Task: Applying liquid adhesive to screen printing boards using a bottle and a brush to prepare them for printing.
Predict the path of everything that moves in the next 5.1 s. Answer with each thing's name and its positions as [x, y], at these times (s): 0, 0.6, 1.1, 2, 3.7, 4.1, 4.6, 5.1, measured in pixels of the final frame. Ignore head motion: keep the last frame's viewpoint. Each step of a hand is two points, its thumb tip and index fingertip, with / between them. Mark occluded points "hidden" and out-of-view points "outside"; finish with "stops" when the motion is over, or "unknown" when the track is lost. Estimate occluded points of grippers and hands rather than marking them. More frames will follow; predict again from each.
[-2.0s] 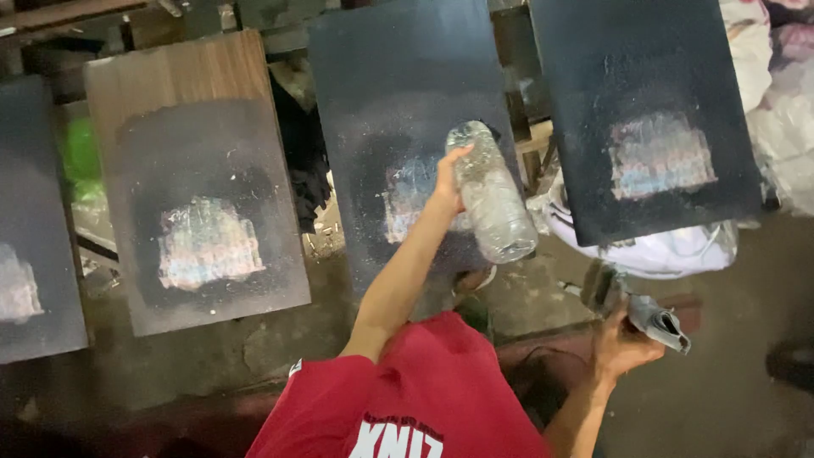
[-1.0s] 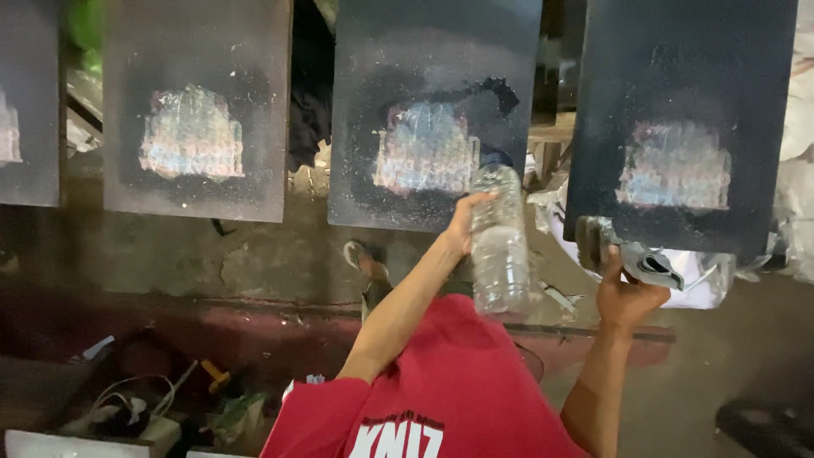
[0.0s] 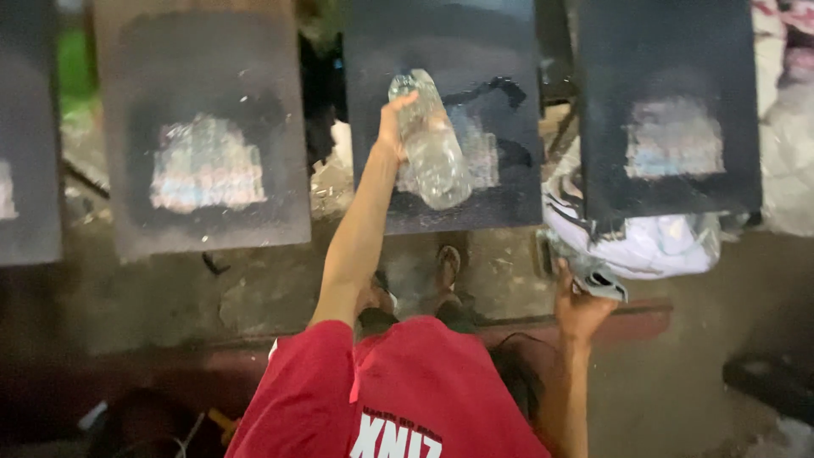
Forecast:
clear plastic bottle with blue cap: [430, 140] [473, 251] [421, 275] [310, 266] [306, 293] [305, 284] [304, 295] [302, 290]
wide brush with grey wrapped handle: [579, 266] [610, 282] [478, 158] [407, 32] [401, 159] [549, 182] [376, 215] [389, 211]
left hand: [415, 87]/[424, 105] [475, 213]/[481, 216] [417, 305]/[426, 263] [322, 271]/[308, 253] [323, 300]/[305, 276] [318, 292]/[302, 268] [318, 300]/[301, 279] [318, 296]/[298, 275]
right hand: [560, 259]/[592, 254] [603, 273]/[606, 292] [476, 181]/[489, 168] [405, 40]/[411, 40] [401, 166]/[398, 162] [522, 174]/[537, 171] [372, 225]/[376, 208] [401, 220]/[390, 208]

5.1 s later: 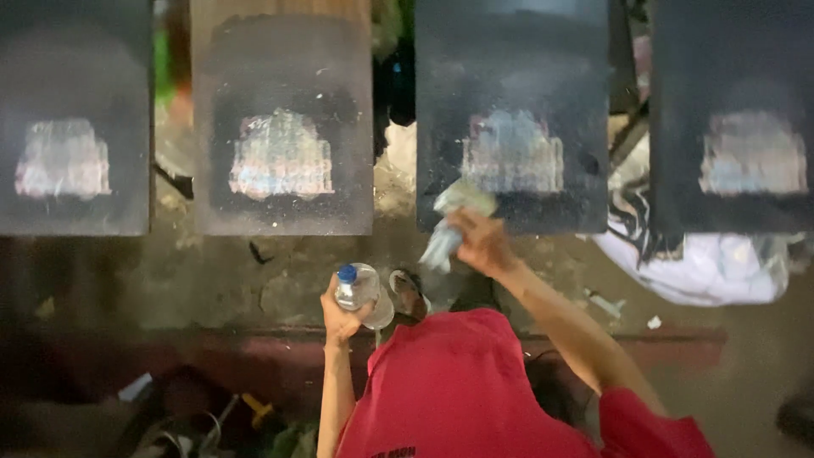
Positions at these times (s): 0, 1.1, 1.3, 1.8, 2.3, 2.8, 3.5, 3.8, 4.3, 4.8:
clear plastic bottle with blue cap: [362, 293] [470, 316] [501, 309] [581, 316] [636, 312] [618, 280] [514, 262] [596, 254] [571, 148] [523, 194]
wide brush with grey wrapped handle: [453, 221] outside [509, 131] outside [628, 88] [637, 32] [630, 37] [640, 30] [645, 24] [555, 64]
left hand: [377, 299]/[359, 278] [482, 307]/[454, 313] [511, 306]/[484, 309] [591, 317]/[562, 314] [647, 308]/[608, 301] [615, 249]/[568, 246] [503, 235]/[475, 236] [588, 210]/[571, 206] [569, 97]/[554, 106] [538, 184]/[511, 168]
right hand: [463, 231]/[454, 218] [498, 15]/[515, 2] [518, 158]/[514, 153] [611, 4]/outside [615, 99]/[632, 92] [639, 28]/[644, 24] [631, 33]/[639, 32] [642, 21]/[646, 30] [634, 27]/[651, 16] [566, 76]/[567, 55]

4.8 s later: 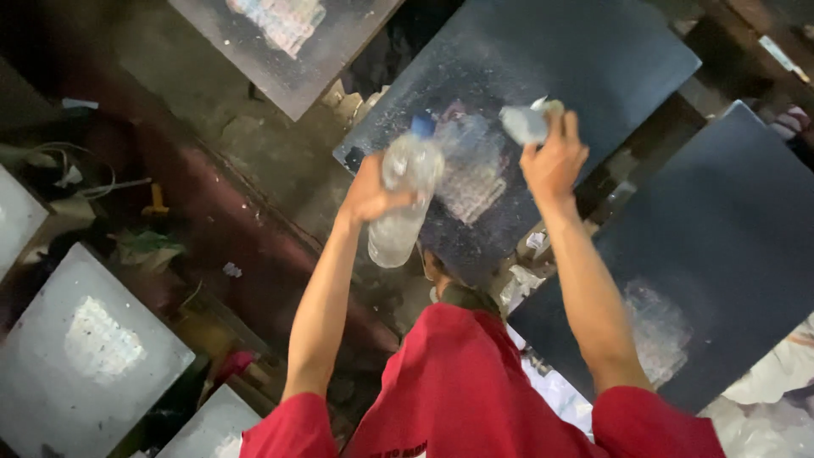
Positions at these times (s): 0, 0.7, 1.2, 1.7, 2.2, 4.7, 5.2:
clear plastic bottle with blue cap: [404, 197] [323, 264] [308, 294] [322, 342] [316, 326] [246, 62] outside
wide brush with grey wrapped handle: [530, 121] [512, 12] [384, 195] [482, 315] [572, 185] [372, 151] [331, 102]
left hand: [421, 199]/[416, 169] [334, 271]/[316, 256] [322, 299]/[298, 294] [332, 347]/[316, 324] [325, 332]/[309, 307] [265, 10]/[273, 24] outside
right hand: [532, 139]/[543, 120] [513, 22]/[528, 7] [384, 207]/[378, 202] [491, 325]/[478, 305] [566, 181]/[584, 183] [361, 164]/[381, 157] [327, 86]/[336, 110]

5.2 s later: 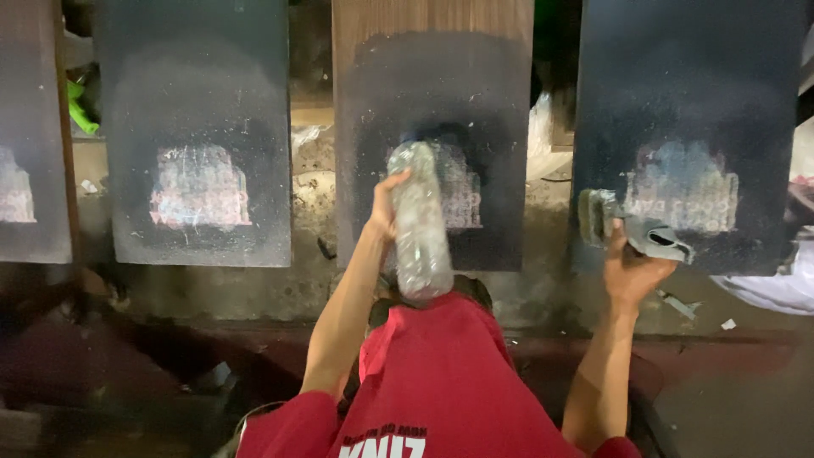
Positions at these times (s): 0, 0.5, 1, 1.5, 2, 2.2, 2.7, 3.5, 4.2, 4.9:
clear plastic bottle with blue cap: [420, 221] [458, 255] [408, 291] [399, 320] [443, 298] [402, 307] [318, 297] [318, 287] [267, 337] [256, 344]
wide brush with grey wrapped handle: [630, 229] [569, 286] [527, 365] [498, 365] [559, 317] [527, 198] [491, 108] [527, 67] [534, 174] [516, 241]
left hand: [412, 173]/[425, 182] [458, 209]/[469, 217] [407, 247]/[420, 252] [406, 280]/[417, 285] [453, 290]/[457, 267] [413, 326]/[426, 289] [329, 314]/[328, 284] [326, 301]/[324, 276] [267, 352]/[276, 315] [270, 362]/[265, 332]
right hand: [622, 220]/[632, 230] [557, 277]/[588, 280] [516, 353]/[530, 359] [485, 352]/[496, 360] [544, 300]/[555, 300] [517, 198]/[526, 201] [476, 96]/[490, 94] [511, 79]/[529, 60] [527, 189]/[523, 191] [511, 254]/[521, 251]

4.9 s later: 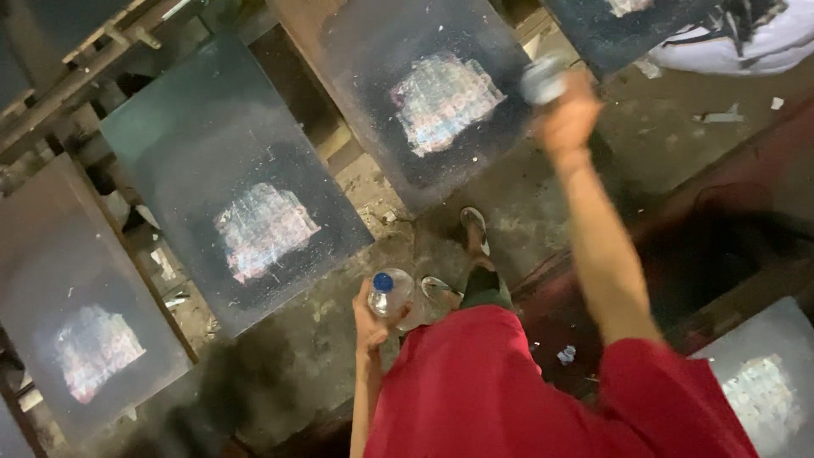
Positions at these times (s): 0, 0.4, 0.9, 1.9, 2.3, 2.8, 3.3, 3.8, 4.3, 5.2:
clear plastic bottle with blue cap: [393, 295] [384, 301] [450, 183] [424, 61] [456, 56] [523, 68] [557, 203] [453, 228] [386, 105] [388, 132]
wide brush with grey wrapped handle: [544, 80] [459, 161] [532, 138] outside outside [729, 13] [714, 116] [627, 132] [634, 31] [332, 23]
left hand: [415, 303]/[394, 280] [408, 305]/[381, 277] [452, 159]/[434, 138] [389, 37]/[398, 33] [419, 29]/[429, 29] [495, 21]/[495, 44] [543, 168]/[550, 168] [433, 196]/[440, 190] [363, 87]/[363, 85] [409, 135]/[383, 111]
right hand: [548, 93]/[555, 86] [450, 162]/[453, 152] [536, 146]/[542, 132] outside outside [712, 1]/[735, 4] [699, 102]/[727, 96] [607, 124]/[640, 107] [631, 25]/[661, 2] [329, 25]/[335, 16]

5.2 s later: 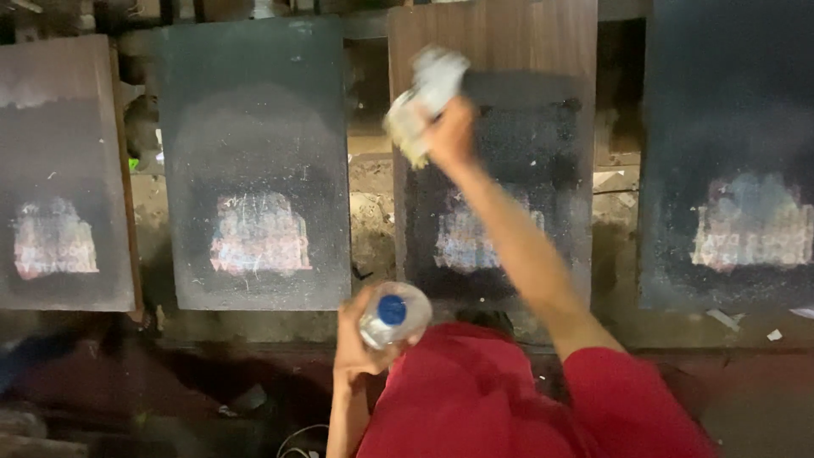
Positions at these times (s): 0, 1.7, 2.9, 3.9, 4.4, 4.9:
clear plastic bottle with blue cap: [393, 318] [264, 404] [284, 421] [330, 362] [306, 385] [261, 414]
wide brush with grey wrapped handle: [425, 104] [557, 163] [592, 349] [595, 116] [487, 301] [409, 141]
left hand: [408, 338]/[401, 290] [261, 430]/[242, 407] outside/[274, 391] [272, 366]/[324, 351] [324, 392]/[297, 378] [279, 416]/[255, 406]
right hand: [421, 105]/[432, 100] [542, 174]/[552, 167] [586, 340]/[602, 331] [594, 123]/[602, 112] [483, 307]/[496, 303] [400, 143]/[415, 143]

